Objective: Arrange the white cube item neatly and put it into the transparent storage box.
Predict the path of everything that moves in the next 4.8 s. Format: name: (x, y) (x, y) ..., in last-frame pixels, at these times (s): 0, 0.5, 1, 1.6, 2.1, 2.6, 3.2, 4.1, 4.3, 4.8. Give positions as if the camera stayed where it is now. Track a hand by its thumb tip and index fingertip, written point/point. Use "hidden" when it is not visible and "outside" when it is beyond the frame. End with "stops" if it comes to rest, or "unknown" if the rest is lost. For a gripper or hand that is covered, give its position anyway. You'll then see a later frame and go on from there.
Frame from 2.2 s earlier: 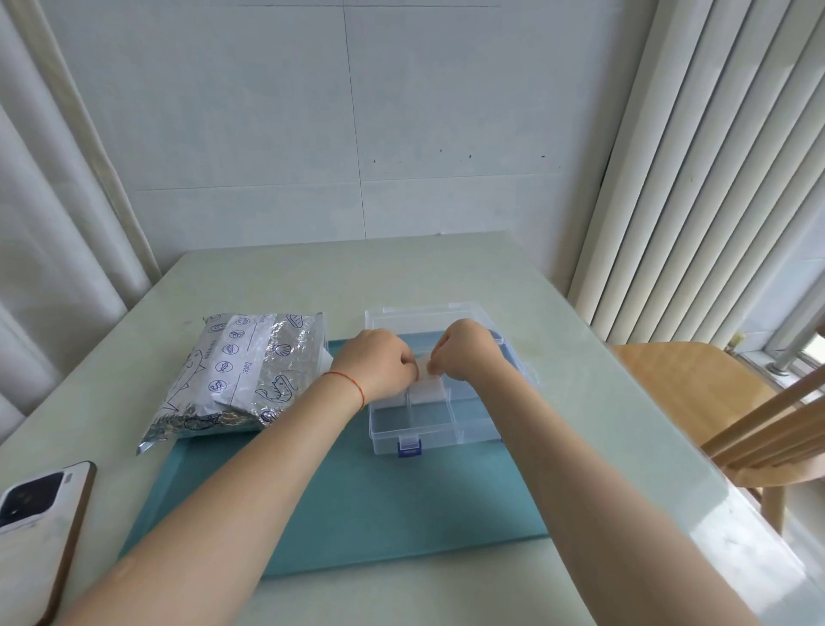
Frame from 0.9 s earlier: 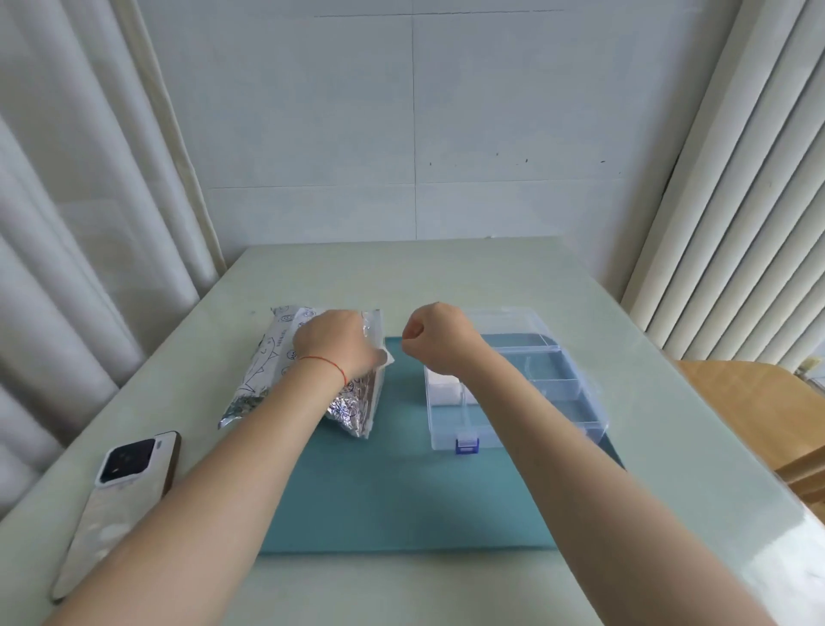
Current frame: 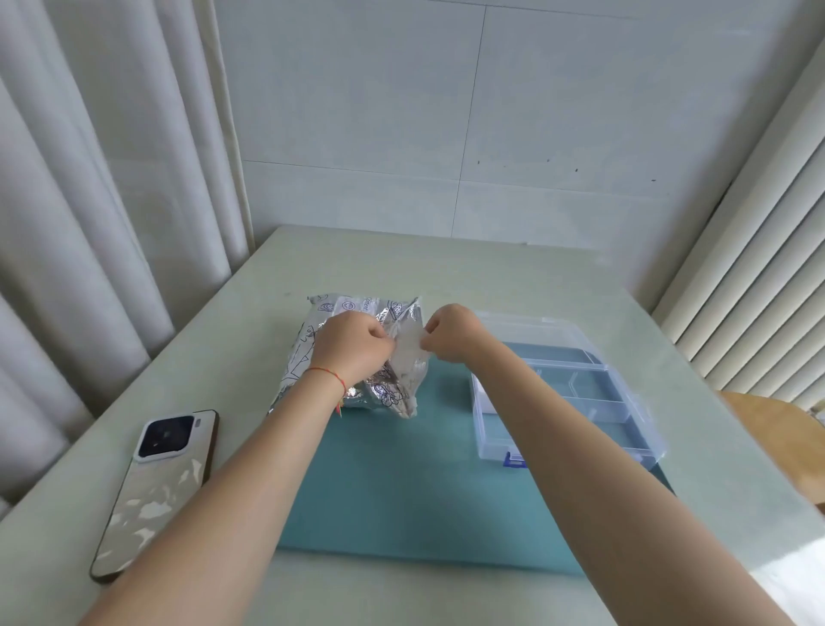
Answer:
white square pad stack: hidden hidden hidden (395, 342) (436, 316) (452, 318) (471, 296) (466, 293) (458, 280) (445, 298)
left hand: (378, 344)/(373, 356) (390, 330)/(388, 342) (380, 330)/(372, 341) (363, 320)/(349, 337) (381, 316)/(380, 320) (425, 309)/(428, 318) (451, 296)/(463, 297) (454, 283)/(455, 273) (459, 284)/(452, 250) (443, 283)/(449, 262)
right hand: (434, 340)/(433, 348) (406, 342)/(412, 345) (406, 338)/(405, 331) (399, 338)/(396, 346) (426, 306)/(433, 317) (472, 319)/(464, 309) (483, 302)/(494, 310) (479, 308)/(490, 300) (472, 298)/(486, 299) (456, 313)/(468, 315)

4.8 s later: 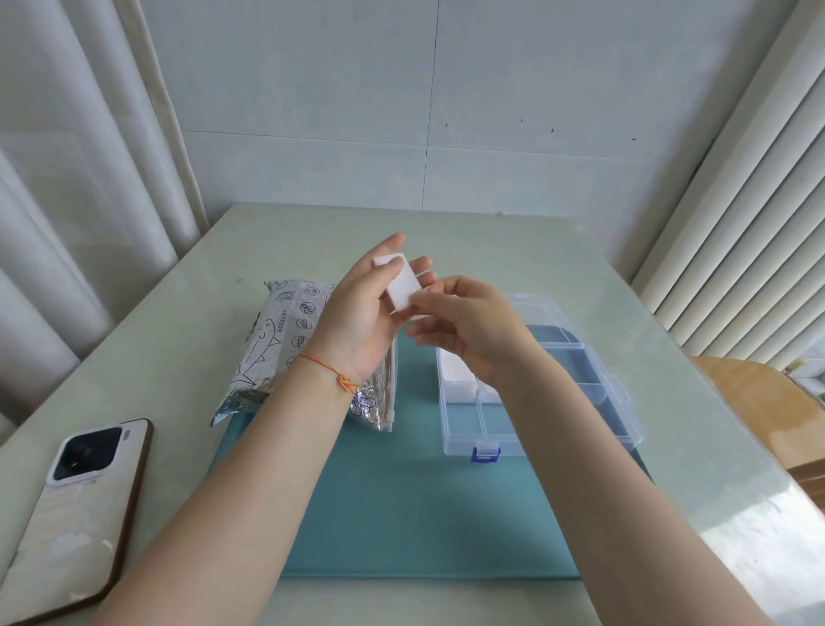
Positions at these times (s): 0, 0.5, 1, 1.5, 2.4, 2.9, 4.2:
silver foil bag: (307, 354) (307, 354) (307, 354) (307, 354) (320, 358) (334, 341) (345, 338)
white square pad stack: (398, 280) (415, 337) (454, 319) (501, 358) (496, 368) stops
left hand: (397, 263)/(404, 238) (428, 320)/(448, 314) (458, 309)/(455, 296) (479, 321)/(464, 342) (362, 306)/(356, 306) (351, 302)/(333, 313) (328, 307)/(329, 321)
right hand: (412, 297)/(426, 299) (409, 360)/(391, 283) (471, 314)/(469, 322) (514, 350)/(522, 364) (459, 307)/(461, 326) (370, 290)/(377, 300) (401, 320)/(404, 316)

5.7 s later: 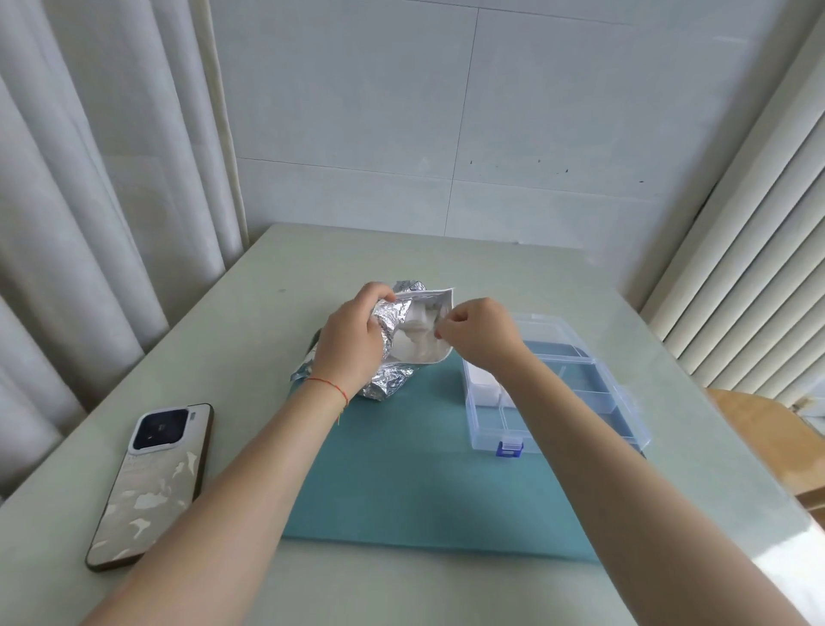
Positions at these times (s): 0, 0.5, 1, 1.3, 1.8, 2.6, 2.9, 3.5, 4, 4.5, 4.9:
silver foil bag: (384, 343) (382, 347) (379, 347) (373, 345) (371, 336) (374, 327) stops
white square pad stack: (425, 323) (399, 311) (386, 314) (384, 314) (389, 309) (469, 323) (464, 304) (471, 300) (471, 300) (461, 300) (475, 302)
left hand: (362, 321)/(391, 303) (400, 306)/(395, 330) (383, 304)/(380, 328) (379, 304)/(372, 331) (385, 304)/(368, 328) (463, 303)/(469, 318) (458, 293)/(460, 299) (455, 296)/(459, 297) (455, 292)/(464, 292) (456, 291)/(464, 300) (466, 297)/(483, 313)
right hand: (454, 327)/(450, 337) (411, 317)/(416, 306) (435, 315)/(430, 330) (430, 320)/(423, 326) (482, 306)/(484, 304) (489, 301)/(489, 294) (487, 306)/(479, 298) (488, 294)/(489, 299) (484, 291)/(496, 305) (452, 305)/(474, 305) (457, 306)/(485, 308)

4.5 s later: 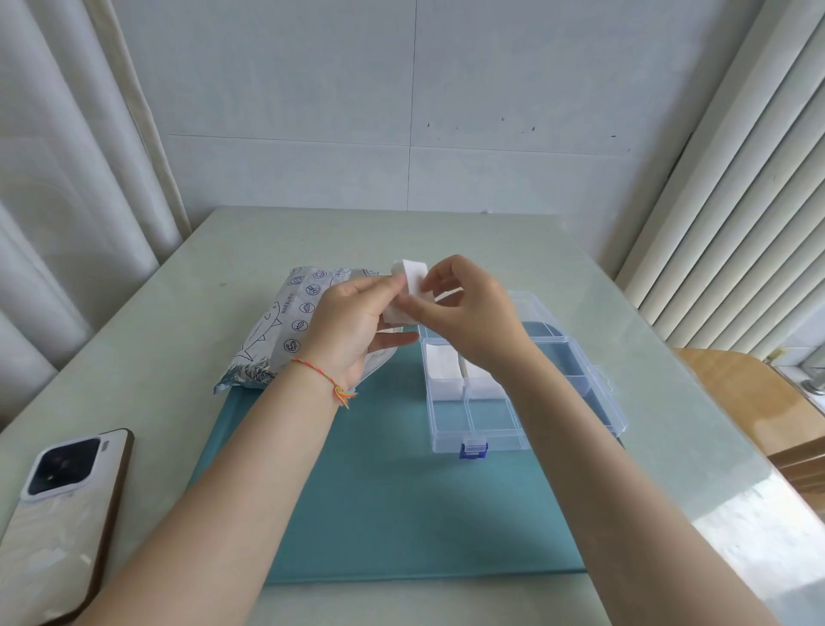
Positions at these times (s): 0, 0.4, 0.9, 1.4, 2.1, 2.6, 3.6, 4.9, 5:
white square pad stack: (409, 287) (426, 288) (427, 286) (416, 292) (418, 288) (415, 285) (434, 295) (495, 331) (489, 349)
left hand: (402, 276)/(413, 286) (414, 283)/(436, 300) (413, 286)/(429, 284) (395, 302)/(376, 252) (408, 285)/(429, 282) (418, 272)/(412, 284) (426, 272)/(453, 277) (455, 322)/(459, 320) (448, 335)/(460, 327)
right hand: (397, 294)/(424, 291) (405, 294)/(438, 294) (409, 290)/(437, 287) (430, 273)/(453, 273) (400, 308)/(428, 289) (392, 321)/(418, 285) (406, 328)/(442, 297) (501, 330)/(514, 322) (497, 348)/(499, 339)

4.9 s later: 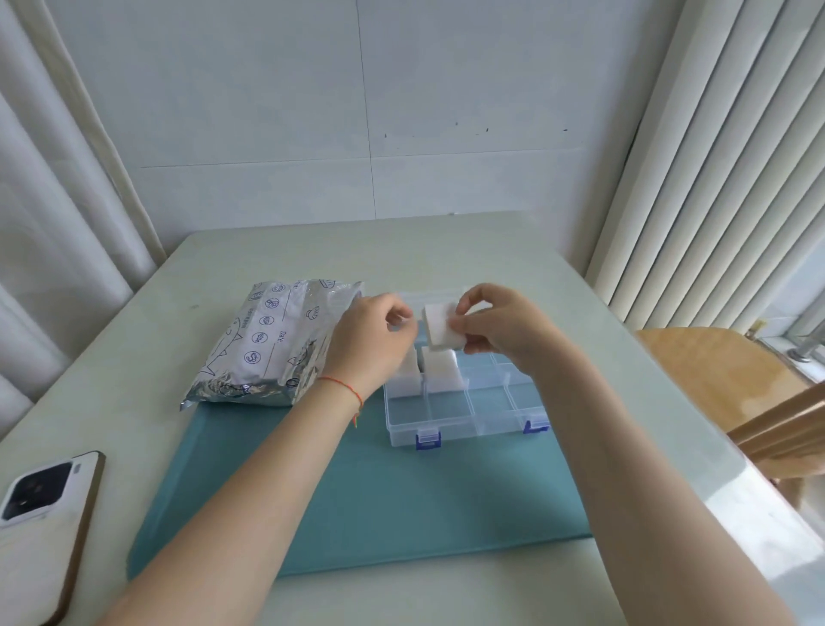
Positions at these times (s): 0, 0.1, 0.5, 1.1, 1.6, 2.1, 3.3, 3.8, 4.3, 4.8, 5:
silver foil bag: (277, 343) (277, 343) (277, 343) (277, 343) (295, 346) (291, 350) (292, 349) (275, 351) stops
white square pad stack: (443, 325) (440, 343) (440, 359) stops
white square pad stack: hidden hidden hidden hidden hidden hidden (332, 318) (353, 281) (350, 273) (351, 291) (356, 294)
left hand: (407, 320)/(411, 319) (403, 334)/(414, 325) (413, 347)/(424, 340) (429, 344)/(429, 347) (304, 320)/(300, 337) (273, 317)/(266, 343) (297, 313)/(291, 317) (341, 279)/(340, 286) (354, 280)/(348, 282) (350, 293)/(354, 296) (355, 294)/(356, 298)
right hand: (452, 324)/(462, 315) (450, 342)/(451, 333) (453, 349)/(443, 348) (447, 342)/(433, 350) (380, 308)/(370, 315) (325, 330)/(316, 320) (358, 309)/(361, 318) (383, 284)/(382, 289) (348, 296)/(367, 292) (342, 316)/(362, 309) (336, 318)/(366, 309)

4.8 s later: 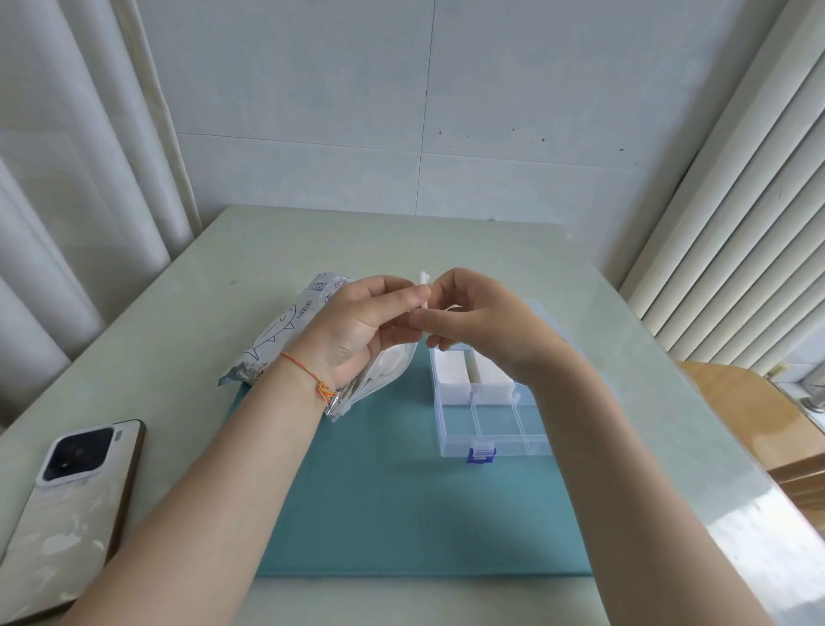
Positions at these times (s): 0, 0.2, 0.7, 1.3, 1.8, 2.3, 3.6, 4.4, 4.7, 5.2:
silver foil bag: (316, 341) (316, 341) (316, 341) (316, 341) (316, 341) (316, 341) (316, 341) (338, 346) (343, 342) (342, 341)
white square pad stack: (423, 292) (427, 296) (420, 294) (424, 307) (477, 315) (505, 318) (531, 386) stops
left hand: (425, 294)/(424, 297) (431, 296)/(427, 299) (427, 290)/(417, 293) (422, 278)/(425, 290) (480, 316)/(480, 321) (506, 329)/(495, 330) (503, 364)/(488, 380) (366, 310)/(349, 330) (362, 302)/(359, 300) (355, 295)/(353, 300)
right hand: (411, 316)/(429, 311) (406, 318)/(431, 311) (409, 317)/(427, 315) (414, 339)/(428, 305) (455, 345)/(471, 316) (514, 324)/(527, 320) (549, 369)/(539, 371) (409, 336)/(395, 347) (364, 373)/(390, 334) (366, 343)/(373, 341)

